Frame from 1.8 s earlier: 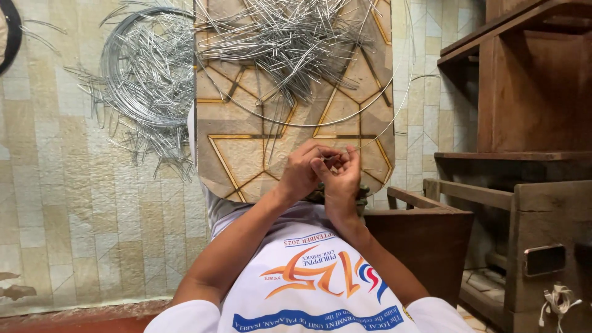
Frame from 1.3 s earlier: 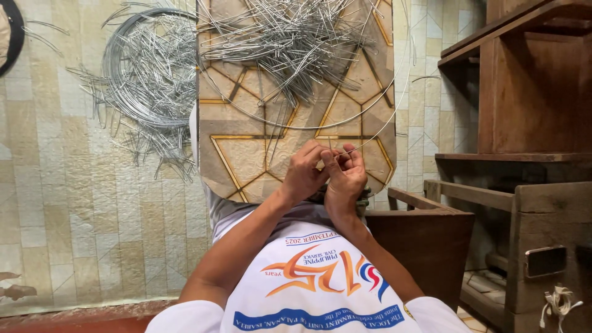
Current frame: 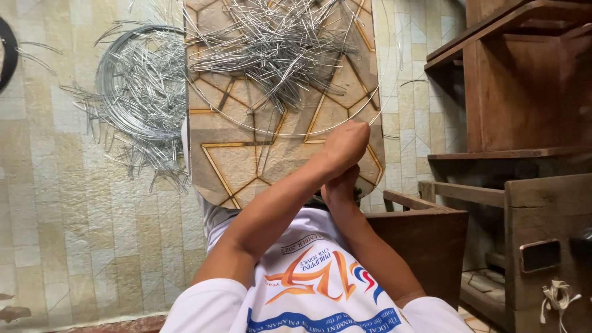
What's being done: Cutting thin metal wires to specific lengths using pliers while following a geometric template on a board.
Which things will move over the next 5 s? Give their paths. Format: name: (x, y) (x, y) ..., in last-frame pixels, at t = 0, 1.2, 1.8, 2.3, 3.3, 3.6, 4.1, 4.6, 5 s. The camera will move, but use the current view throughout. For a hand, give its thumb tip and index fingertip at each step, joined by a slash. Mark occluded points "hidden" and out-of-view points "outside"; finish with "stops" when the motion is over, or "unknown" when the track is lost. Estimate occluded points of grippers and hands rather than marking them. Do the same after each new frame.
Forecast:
green-handled cutting pliers: (356, 195) (356, 195) (356, 195) (311, 188) (323, 174) (321, 172) (320, 170) (324, 175) (329, 185)
long looped metal wire: (301, 135) (290, 137) (314, 119) (296, 129) stops
pair of short wire pieces: (262, 157) (256, 162) (287, 169) (284, 157) stops
left hand: (359, 144)/(359, 143) (349, 136)/(350, 138) (302, 126)/(306, 122) (286, 149)/(289, 146) (288, 151)/(289, 149) (288, 152)/(289, 149) (289, 152)/(289, 149) (294, 159)/(294, 158) (296, 172)/(299, 170)
right hand: (318, 147)/(322, 144) (255, 166)/(262, 161) (297, 182)/(289, 174) (324, 204)/(327, 193) (332, 188)/(334, 190) (328, 186)/(330, 188) (330, 186)/(330, 185) (313, 198)/(326, 181) (326, 197)/(327, 194)

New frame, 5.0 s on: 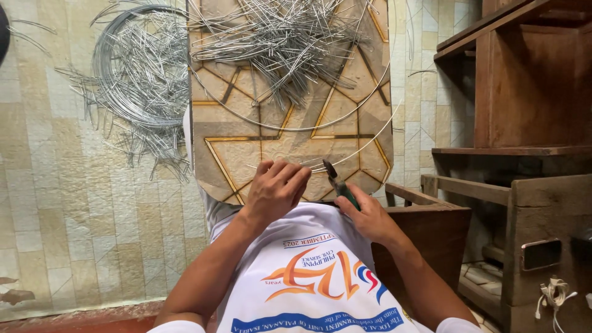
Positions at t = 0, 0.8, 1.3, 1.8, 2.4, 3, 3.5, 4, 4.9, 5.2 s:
green-handled cutting pliers: (341, 189) (342, 196) (339, 201) (340, 200) (343, 195) (336, 192) stops
long looped metal wire: (303, 130) (304, 137) (304, 138) (304, 138) (303, 140) (301, 142) (334, 137) (302, 143) (307, 146) (308, 144)
pair of short wire pieces: (305, 164) (305, 164) (305, 164) (305, 164) (305, 164) (305, 164) (305, 164) (292, 174) (303, 160) (298, 157)
left hand: (307, 174)/(309, 172) (315, 184)/(330, 171) (329, 195)/(343, 180) (329, 197)/(344, 178) (307, 175)/(325, 166) (313, 188)/(325, 183) (328, 137)/(332, 135) (264, 187)/(264, 186) (284, 149)/(285, 140) (291, 147)/(293, 139)
right hand: (335, 198)/(335, 195) (322, 213)/(336, 210) (323, 207)/(334, 208) (326, 205)/(334, 207) (341, 207)/(349, 187) (348, 163)/(345, 157) (350, 158)/(348, 152) (348, 158)/(346, 153) (329, 154)/(327, 153) (325, 151)/(327, 149)

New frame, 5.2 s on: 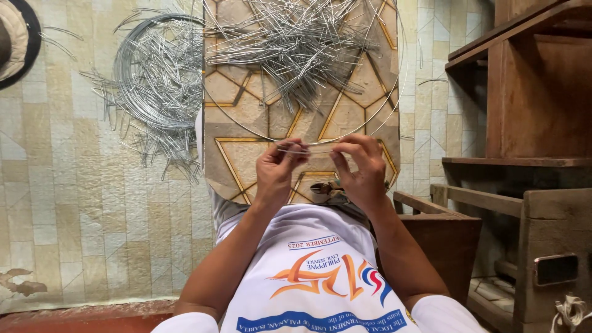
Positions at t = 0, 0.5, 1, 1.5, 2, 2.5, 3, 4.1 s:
long looped metal wire: (314, 143) (310, 154) (312, 156) (311, 135) (313, 152) (313, 158) (312, 157) (310, 151)
pair of short wire pieces: (303, 152) (297, 156) (276, 151) (269, 117) (251, 138) (267, 141) (271, 144) (282, 144)
left hand: (298, 147)/(300, 139) (292, 159)/(294, 149) (266, 145)/(273, 143) (266, 107)/(273, 108) (234, 126)/(238, 123) (258, 137)/(263, 124) (263, 141)/(272, 130) (270, 139)/(277, 134)
right hand: (331, 151)/(333, 148) (322, 157)/(323, 156) (347, 148)/(355, 137) (344, 122)/(357, 122) (312, 169)/(316, 167) (329, 169)/(324, 166) (332, 169)/(326, 168) (310, 158)/(324, 159)

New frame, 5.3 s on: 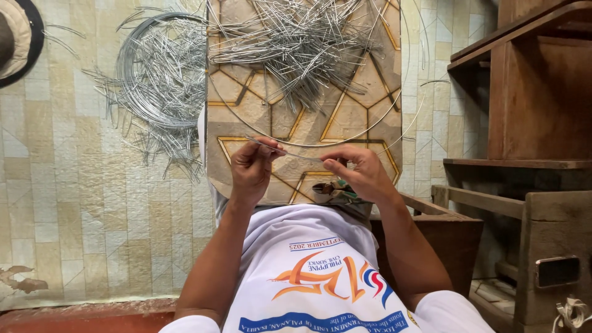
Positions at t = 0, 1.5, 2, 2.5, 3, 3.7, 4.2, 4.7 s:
pair of short wire pieces: (279, 151) (278, 154) (284, 139) (290, 126) (305, 120) (308, 126) stops
left hand: (266, 146)/(272, 142) (312, 161)/(312, 158) (313, 168)/(324, 163) (276, 139)/(288, 125) (294, 133)/(303, 119) (317, 162)/(324, 159) (331, 162)/(333, 159) (336, 171)/(337, 167)
right hand: (324, 162)/(318, 157) (322, 161)/(315, 157) (319, 161)/(314, 157) (324, 159)/(319, 154) (324, 156)/(319, 151) (323, 161)/(327, 150) (314, 178)/(340, 159) (328, 160)/(341, 159)

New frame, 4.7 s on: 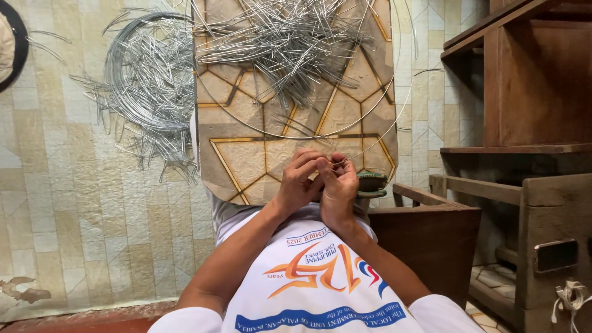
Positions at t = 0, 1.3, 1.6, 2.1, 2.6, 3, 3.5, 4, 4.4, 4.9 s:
green-handled cutting pliers: (364, 183) (364, 183) (364, 183) (364, 183) (339, 189) (342, 189) (332, 186) stops
long looped metal wire: (305, 138) (293, 152) (284, 152) (297, 153) (304, 146) (301, 147) (299, 151) stops
left hand: (328, 170)/(329, 165) (327, 170)/(328, 167) (334, 155)/(334, 140) (357, 148)/(359, 146) (290, 153)/(292, 148) (292, 159)/(296, 155) (296, 172)/(302, 164) (296, 172)/(302, 165) (297, 171)/(303, 165) (301, 176)/(306, 171)
right hand: (321, 159)/(334, 156) (332, 155)/(329, 160) (332, 153)/(333, 160) (313, 181)/(321, 170) (344, 202)/(346, 177) (350, 202)/(351, 204) (338, 196)/(335, 199) (336, 196)/(333, 198) (336, 196)/(336, 197) (339, 194)/(335, 180)

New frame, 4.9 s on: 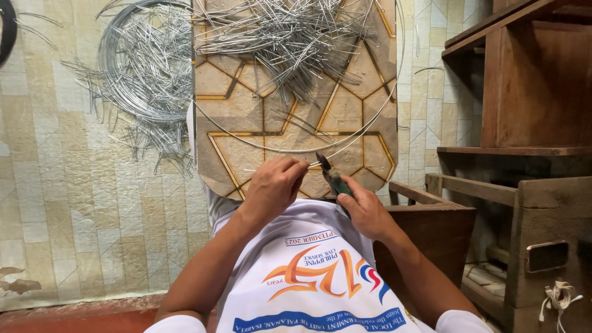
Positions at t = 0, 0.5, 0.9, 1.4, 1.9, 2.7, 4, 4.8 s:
green-handled cutting pliers: (336, 183) (342, 188) (343, 189) (341, 193) (337, 199) (335, 199) (330, 187) (330, 187)
long looped metal wire: (301, 152) (301, 152) (300, 152) (297, 152) (297, 155) (300, 158) (313, 161) (310, 166)
left hand: (303, 173)/(308, 168) (311, 176)/(317, 171) (314, 178)/(319, 170) (301, 185)/(330, 160) (326, 188)/(341, 167) (322, 196)/(343, 171) (318, 132)/(330, 128) (316, 144)/(317, 143)
right hand: (340, 193)/(337, 178) (325, 214)/(336, 199) (326, 211)/(336, 202) (322, 214)/(339, 209) (321, 214)/(331, 207) (324, 206)/(330, 206) (338, 160)/(335, 154) (331, 167)/(335, 162)

